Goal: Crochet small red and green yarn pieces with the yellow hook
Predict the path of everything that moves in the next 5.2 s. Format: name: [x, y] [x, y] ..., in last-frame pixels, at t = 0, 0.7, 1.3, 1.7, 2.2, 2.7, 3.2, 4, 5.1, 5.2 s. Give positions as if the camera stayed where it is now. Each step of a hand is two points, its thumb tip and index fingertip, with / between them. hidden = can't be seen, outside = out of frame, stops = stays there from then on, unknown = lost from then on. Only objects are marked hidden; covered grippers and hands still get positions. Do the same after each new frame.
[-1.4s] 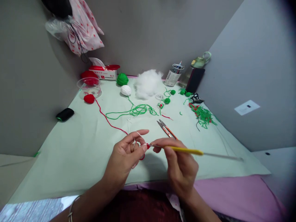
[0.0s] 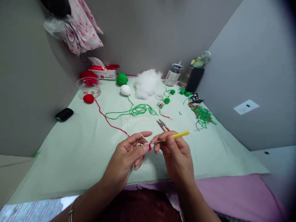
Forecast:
yellow crochet hook: [177, 136] [179, 182] [189, 147] [186, 147] [180, 139] [188, 139] [186, 126] hidden [209, 115] [207, 116]
small red and white crochet piece: [150, 147] [142, 146] [148, 148] [149, 148] [151, 153] [159, 143] [158, 128] hidden [189, 132] [187, 134]
long looped green yarn strand: [137, 110] [137, 110] [137, 110] [137, 110] [137, 110] [137, 110] [137, 110] [131, 111] [142, 117] [141, 122]
white yarn strand: [142, 136] [134, 137] [141, 136] [142, 136] [146, 138] [143, 131] [146, 121] [157, 144] stops
left hand: [153, 144]/[152, 135] [147, 147]/[144, 135] [153, 144]/[151, 132] [156, 148]/[152, 131] [159, 154]/[158, 136] [161, 148]/[155, 128] [169, 128]/[162, 116] [134, 102]/[131, 106] [169, 104]/[170, 94] [173, 112]/[174, 98]
right hand: [168, 136]/[159, 140] [151, 159]/[145, 152] [168, 144]/[159, 145] [166, 145]/[158, 146] [171, 140]/[164, 146] [171, 135]/[164, 135] [164, 125]/[165, 127] unknown

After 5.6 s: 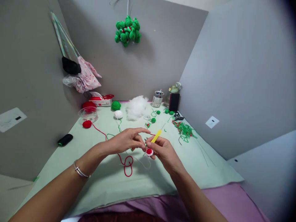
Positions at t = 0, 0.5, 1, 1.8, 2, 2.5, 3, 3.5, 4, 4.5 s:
yellow crochet hook: [157, 136] [184, 140] [177, 145] [167, 152] [164, 165] [163, 171] [152, 179] [162, 170] [163, 157] [162, 151]
small red and white crochet piece: [149, 152] [189, 163] [172, 162] [150, 160] [143, 160] [141, 164] [140, 163] [142, 160] stops
long looped green yarn strand: [116, 137] [115, 129] [110, 128] [112, 129] [111, 131] [112, 133] stops
left hand: [145, 147]/[152, 134] [120, 105]/[119, 103] [140, 137]/[150, 136] [143, 147]/[142, 139] [148, 154]/[145, 143] [143, 154]/[143, 144] [143, 154]/[142, 144] [144, 156]/[142, 143] [146, 158]/[144, 146] [144, 159]/[144, 149]
right hand: [145, 142]/[145, 142] [181, 149]/[180, 154] unknown

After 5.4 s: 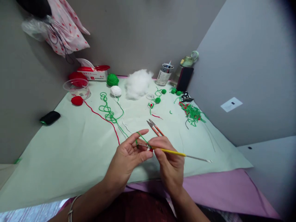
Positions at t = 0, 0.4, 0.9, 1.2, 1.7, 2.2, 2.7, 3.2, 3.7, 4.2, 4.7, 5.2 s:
yellow crochet hook: [176, 153] [168, 141] [164, 140] [167, 140] [172, 139] [171, 139] [190, 155] [183, 170] [181, 173] [194, 158] [165, 176] [183, 145]
small red and white crochet piece: [150, 149] [158, 154] [162, 152] [161, 153] [161, 150] [164, 152] [159, 148] [153, 148] [153, 153] [146, 150] [148, 148] [150, 149]
long looped green yarn strand: [108, 112] [108, 113] [107, 113] [108, 113] [108, 113] [109, 113] [109, 113] [110, 113] [110, 114] [113, 117] stops
left hand: [156, 151]/[149, 131] [153, 152]/[151, 134] [157, 146]/[156, 133] [160, 150]/[157, 133] [154, 147]/[151, 131] [156, 143]/[158, 134] [151, 141]/[160, 140] [158, 142]/[151, 130] [156, 148]/[151, 128] [151, 146]/[151, 132] [154, 142]/[151, 129] [154, 145]/[154, 134]
right hand: [154, 148]/[148, 145] [161, 144]/[158, 145] [164, 141]/[161, 143] [163, 144]/[162, 144] [163, 140]/[163, 142] [164, 141]/[162, 143] [160, 146]/[160, 143] [157, 147]/[159, 145] [156, 152]/[153, 146] [169, 150]/[162, 148] [153, 151]/[149, 145] [161, 141]/[156, 142]

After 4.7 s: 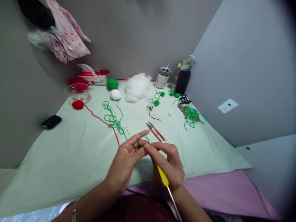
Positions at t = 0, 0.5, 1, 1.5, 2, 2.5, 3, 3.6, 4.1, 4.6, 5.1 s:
yellow crochet hook: [163, 177] [180, 146] [183, 144] [191, 179] [183, 151] [184, 148] [188, 155] [197, 175] [185, 194] [185, 193] [180, 185]
small red and white crochet piece: [147, 150] [149, 151] [146, 154] [145, 151] [151, 153] [153, 159] [149, 159] [146, 156] [147, 153] stops
left hand: [153, 144]/[150, 131] [153, 147]/[153, 136] [150, 149]/[151, 140] [149, 149]/[149, 138] [149, 145]/[151, 135] [147, 146]/[155, 139] [149, 153]/[152, 144] [145, 148]/[149, 140] [146, 150]/[149, 139] [148, 144]/[148, 136] [149, 146]/[148, 137]
right hand: [153, 153]/[147, 147] [160, 143]/[155, 143] [168, 145]/[159, 147] [159, 161]/[150, 158] [164, 148]/[158, 149] [168, 150]/[160, 153] [167, 154]/[159, 157] [165, 163]/[156, 161] [158, 165]/[149, 159] [157, 163]/[148, 159] [155, 160]/[146, 156]

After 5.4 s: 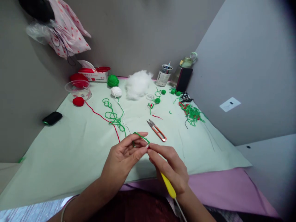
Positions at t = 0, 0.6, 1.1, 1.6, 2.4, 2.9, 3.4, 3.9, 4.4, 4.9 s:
yellow crochet hook: [169, 186] [192, 164] [179, 162] [181, 146] [193, 176] [186, 194] [164, 187] [185, 154] [179, 148] [185, 143]
long looped green yarn strand: [113, 117] [114, 118] [115, 118] [116, 118] [116, 119] [116, 119] [116, 119] [117, 122] stops
left hand: [150, 145]/[148, 135] [151, 143]/[152, 132] [154, 145]/[152, 131] [155, 148]/[154, 136] [150, 147]/[151, 136] [149, 147]/[148, 131] [156, 150]/[151, 131] [154, 147]/[152, 132] [153, 145]/[152, 135] [151, 147]/[152, 137]
right hand: [153, 158]/[144, 151] [164, 152]/[157, 149] [156, 148]/[149, 145] [161, 143]/[155, 143] [163, 160]/[153, 156] [159, 165]/[150, 158] [154, 160]/[148, 152] [159, 147]/[152, 145] [162, 143]/[155, 144] [169, 143]/[159, 145]

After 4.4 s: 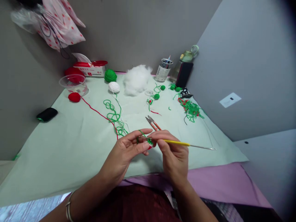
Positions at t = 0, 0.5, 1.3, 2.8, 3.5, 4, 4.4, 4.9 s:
yellow crochet hook: [179, 143] [185, 138] [192, 162] [194, 157] [196, 170] [192, 166] [193, 172] [185, 157]
small red and white crochet piece: [150, 144] [147, 146] [145, 144] [150, 158] [147, 162] [146, 158] [147, 150] [144, 142]
left hand: [151, 141]/[151, 130] [150, 143]/[150, 132] [149, 144]/[150, 132] [149, 146]/[157, 140] [148, 161]/[160, 148] [147, 149]/[159, 143] [142, 146]/[160, 138] [141, 137]/[143, 128]
right hand: [161, 139]/[154, 139] [168, 139]/[158, 141] [160, 150]/[151, 149] [168, 159]/[157, 159] [162, 170]/[152, 172] [163, 166]/[151, 166] [162, 158]/[151, 157] [157, 146]/[149, 148]

